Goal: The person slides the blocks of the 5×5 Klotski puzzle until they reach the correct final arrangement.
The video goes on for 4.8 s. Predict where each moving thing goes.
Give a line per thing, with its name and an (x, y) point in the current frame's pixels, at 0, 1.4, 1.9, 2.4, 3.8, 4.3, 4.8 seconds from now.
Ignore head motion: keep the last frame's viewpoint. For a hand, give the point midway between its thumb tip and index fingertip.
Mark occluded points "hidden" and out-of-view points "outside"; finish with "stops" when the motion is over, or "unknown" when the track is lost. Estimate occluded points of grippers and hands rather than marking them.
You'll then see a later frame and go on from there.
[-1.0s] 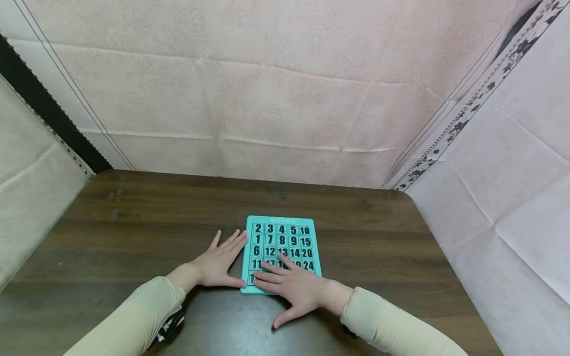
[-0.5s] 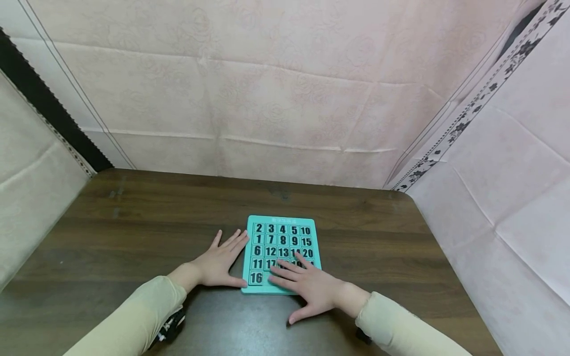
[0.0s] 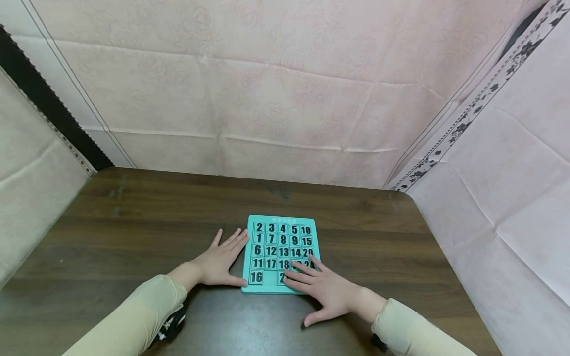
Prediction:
teal number tile 21: (283, 279) hidden (271, 278) stops
teal number tile 22: hidden hidden hidden (297, 279) (283, 278) stops

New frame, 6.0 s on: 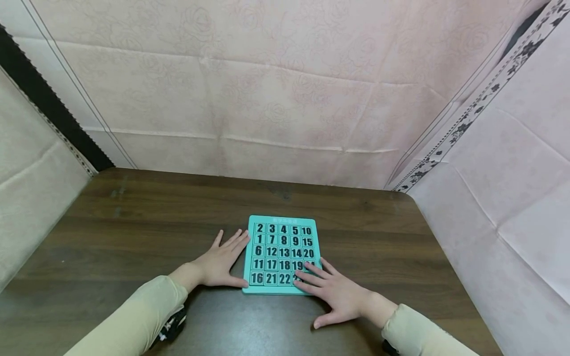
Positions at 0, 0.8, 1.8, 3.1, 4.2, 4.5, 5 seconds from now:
teal number tile 24: hidden (310, 267) (311, 277) stops
teal number tile 20: (309, 253) (309, 253) (309, 253) (309, 254) (310, 266) stops
right hand: (301, 302) (308, 290) (314, 297) (309, 273) (312, 272) (308, 260) (306, 259)

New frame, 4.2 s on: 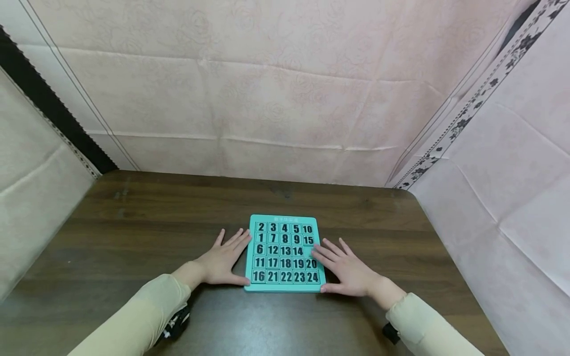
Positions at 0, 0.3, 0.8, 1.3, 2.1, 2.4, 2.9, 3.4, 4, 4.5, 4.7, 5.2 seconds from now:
teal number tile 15: (309, 240) (309, 240) (309, 241) (309, 245) (309, 252) stops
right hand: (313, 270) (309, 258) (307, 257) unknown

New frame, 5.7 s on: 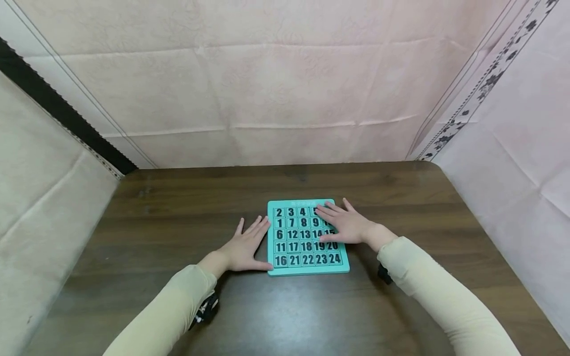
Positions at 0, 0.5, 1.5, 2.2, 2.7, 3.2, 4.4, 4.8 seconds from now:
teal number tile 4: (303, 212) (303, 212) hidden hidden hidden (315, 211) stops

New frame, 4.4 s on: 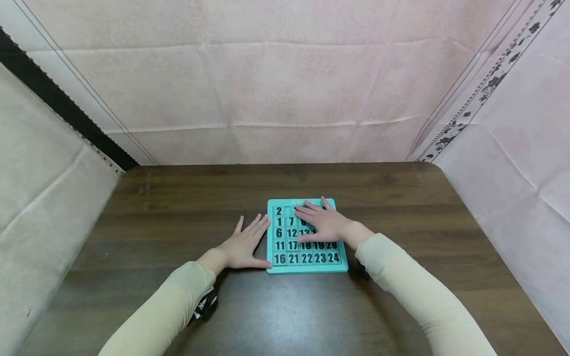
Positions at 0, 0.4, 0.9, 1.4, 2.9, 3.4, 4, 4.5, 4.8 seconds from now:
teal number tile 2: (279, 211) (279, 211) (279, 211) hidden (290, 210) stops

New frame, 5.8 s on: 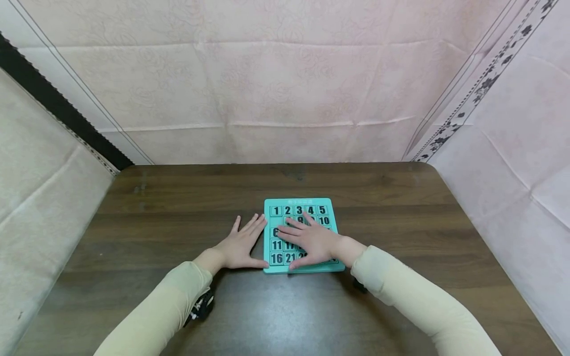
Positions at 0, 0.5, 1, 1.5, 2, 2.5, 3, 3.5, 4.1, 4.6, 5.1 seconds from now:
teal number tile 11: (277, 245) (277, 245) (277, 245) (277, 245) (277, 245) hidden hidden hidden (277, 234) stops
teal number tile 16: (276, 259) (276, 259) (276, 259) (276, 259) (276, 259) (276, 259) (276, 259) (276, 259) (276, 259) (276, 257) (276, 246)

